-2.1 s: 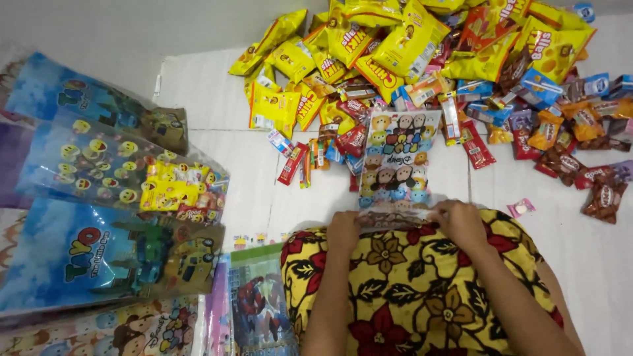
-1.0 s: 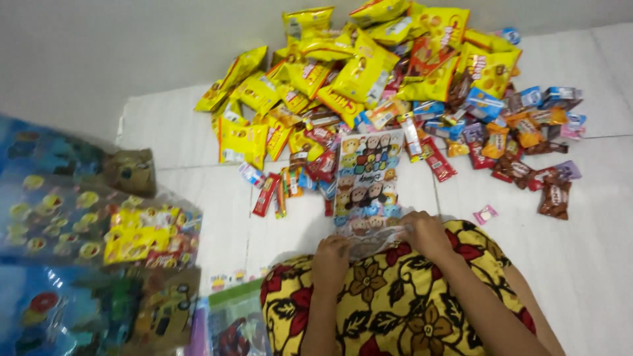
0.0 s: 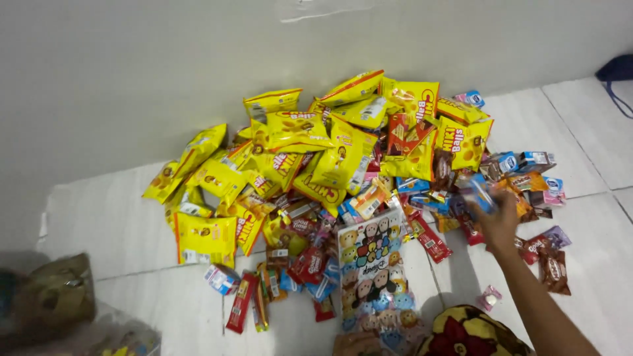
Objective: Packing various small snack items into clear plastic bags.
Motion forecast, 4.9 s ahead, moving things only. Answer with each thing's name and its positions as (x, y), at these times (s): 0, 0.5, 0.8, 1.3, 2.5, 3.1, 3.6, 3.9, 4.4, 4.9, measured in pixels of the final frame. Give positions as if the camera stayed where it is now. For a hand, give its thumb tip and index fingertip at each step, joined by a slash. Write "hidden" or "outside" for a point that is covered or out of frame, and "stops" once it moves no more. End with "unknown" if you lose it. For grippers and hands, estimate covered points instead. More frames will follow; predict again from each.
clear Disney Tsum Tsum plastic bag: (376, 279) (364, 303) (366, 315) (368, 305) (374, 317) (364, 302) (370, 297) (365, 298) (360, 285) (345, 303)
blue and brown milk carton: (478, 195) (570, 342) outside outside (386, 287) (382, 286) outside (375, 353) (385, 343) (379, 340)
left hand: outside/(379, 342) outside outside outside/(352, 355) outside outside outside outside (326, 323)/(331, 320) outside
right hand: (473, 203)/(493, 195) (581, 355)/(565, 322) outside outside/(509, 344) (399, 279)/(394, 265) (387, 283)/(389, 263) outside/(371, 352) (394, 334)/(388, 331) (401, 346)/(391, 328) (393, 337)/(386, 321)

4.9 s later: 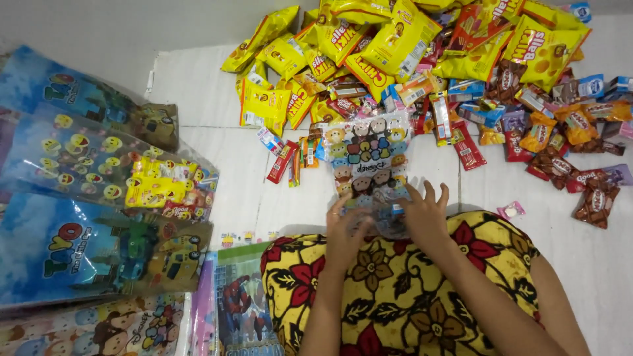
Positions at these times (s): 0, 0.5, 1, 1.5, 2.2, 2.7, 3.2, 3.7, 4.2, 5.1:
red wafer packet: (467, 147) (467, 147) (467, 151) (426, 189) (374, 202) (374, 202) (374, 202) (374, 202) hidden hidden
orange wafer bar with yellow ends: (441, 119) (441, 119) (441, 119) (441, 119) (441, 119) (444, 123) (428, 166) (376, 213) (378, 201) (378, 201)
left hand: (370, 216)/(368, 211) (366, 220)/(361, 222) (353, 226)/(359, 220) (356, 227)/(363, 218) (358, 224)/(364, 216) (362, 219)/(367, 215) (358, 216)/(360, 215) (357, 217)/(362, 216) (359, 217)/(365, 215) (313, 188)/(306, 182)
right hand: (406, 218)/(403, 203) (438, 182)/(444, 170) (468, 170)/(469, 171) (450, 206)/(441, 206) (414, 183)/(400, 178) (427, 163)/(434, 145) (434, 189)/(449, 180) (396, 214)/(391, 199) (430, 197)/(427, 187) (407, 185)/(403, 184)

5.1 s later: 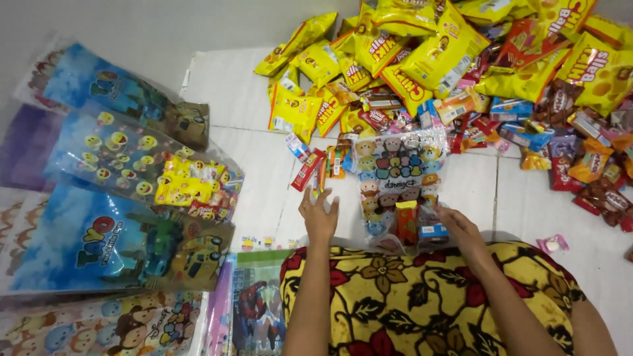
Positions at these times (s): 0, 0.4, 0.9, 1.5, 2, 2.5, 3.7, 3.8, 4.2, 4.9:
small orange and green snack packet: (335, 162) (335, 162) (336, 159) (324, 187) (413, 225) (406, 234) (392, 225) stops
pink wrapped candy: (552, 244) (552, 244) (552, 244) (552, 244) (552, 244) (552, 244) (499, 218) (447, 226) hidden hidden
left hand: (338, 200)/(331, 193) (342, 197)/(335, 183) (340, 193)/(348, 174) (332, 202)/(325, 196) (401, 215)/(414, 215) (392, 231)/(404, 226) (376, 234)/(366, 218) (375, 233)/(366, 217) (374, 233)/(366, 217) (360, 213)/(357, 209)
right hand: (439, 208)/(434, 205) (442, 211)/(435, 213) (438, 222)/(436, 226) (435, 219)/(436, 220) (427, 228)/(435, 219) (426, 230)/(436, 216) (494, 221)/(495, 213) (452, 231)/(445, 226) (439, 227)/(427, 221) (475, 189)/(476, 175)

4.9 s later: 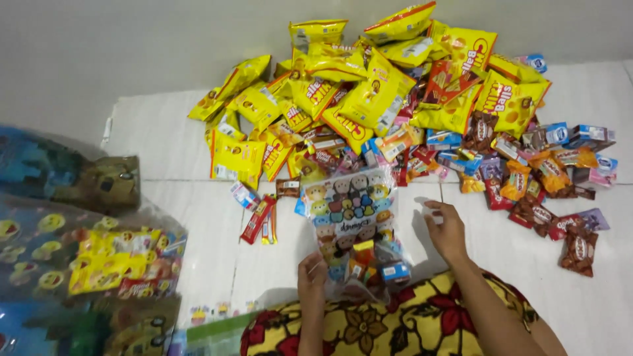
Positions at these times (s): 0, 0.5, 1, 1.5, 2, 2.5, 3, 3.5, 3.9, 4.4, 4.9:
clear Disney Tsum Tsum plastic bag: (356, 232) (358, 231) (357, 229) (357, 230) (359, 230) (356, 234) (381, 292) (400, 352) (379, 258) (350, 220) (346, 219)
left hand: (322, 261)/(318, 254) (320, 256)/(319, 251) (324, 260)/(320, 256) (347, 286)/(340, 271) (330, 277)/(328, 279) (323, 277)/(321, 279) (315, 302)/(313, 306) (293, 352)/(298, 322) (358, 324)/(326, 272) (353, 281)/(341, 269) (357, 297)/(339, 266)
right hand: (428, 216)/(426, 202) (406, 179)/(401, 174) (382, 278)/(379, 270) (416, 270)/(411, 257) (415, 257)/(414, 256) (419, 259)/(421, 257) (457, 264)/(456, 266) (505, 273)/(497, 263) (419, 302)/(424, 264) (386, 276)/(384, 256) (392, 276)/(386, 276)

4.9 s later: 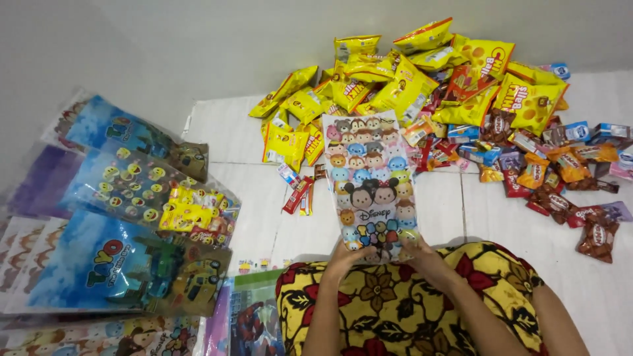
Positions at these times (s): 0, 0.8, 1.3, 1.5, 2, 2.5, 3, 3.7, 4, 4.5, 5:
clear Disney Tsum Tsum plastic bag: (371, 188) (363, 191) (364, 186) (355, 186) (369, 187) (364, 207) (382, 188) (396, 186) (387, 184) (392, 186) (396, 195)
left hand: (375, 250)/(362, 229) (374, 247)/(359, 229) (379, 252)/(357, 230) (369, 245)/(349, 235) (383, 245)/(365, 230) (382, 244)/(362, 234) (380, 250)/(368, 230) (379, 251)/(362, 225) (377, 247)/(362, 236) (383, 240)/(371, 226) (378, 234)/(355, 217)
right hand: (408, 239)/(403, 240) (411, 232)/(413, 240) (424, 229)/(421, 229) (422, 221)/(417, 223) (430, 232)/(421, 230) (403, 252)/(404, 244) (414, 245)/(414, 230) (411, 246)/(419, 233) (416, 246)/(419, 236) (408, 242)/(415, 231) (418, 235)/(427, 229)

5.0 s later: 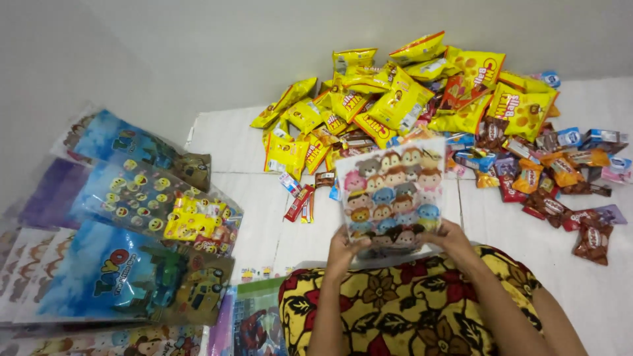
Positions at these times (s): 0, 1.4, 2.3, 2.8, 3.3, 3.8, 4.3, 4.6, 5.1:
clear Disney Tsum Tsum plastic bag: (392, 200) (406, 228) (412, 225) (412, 225) (412, 225) (412, 225) (412, 225) (412, 225) (405, 212)
yellow Chiki Balls snack bag: (401, 100) (401, 100) (401, 100) (401, 100) (391, 101) (444, 64) (467, 167) (458, 180) hidden
left hand: (375, 238)/(352, 222) (376, 238)/(376, 241) (301, 226)/(315, 223) (308, 222)/(319, 223) (312, 220)/(324, 222) (318, 218)/(327, 219) (318, 237)/(322, 229) (350, 252)/(350, 234) (358, 254)/(354, 233)
right hand: (413, 238)/(422, 232) (430, 188)/(421, 180) (482, 154)/(474, 139) (418, 148)/(418, 146) (401, 104)/(430, 112) (465, 89)/(465, 65) (501, 181)/(491, 137) (487, 189)/(477, 151) (496, 203)/(489, 159)

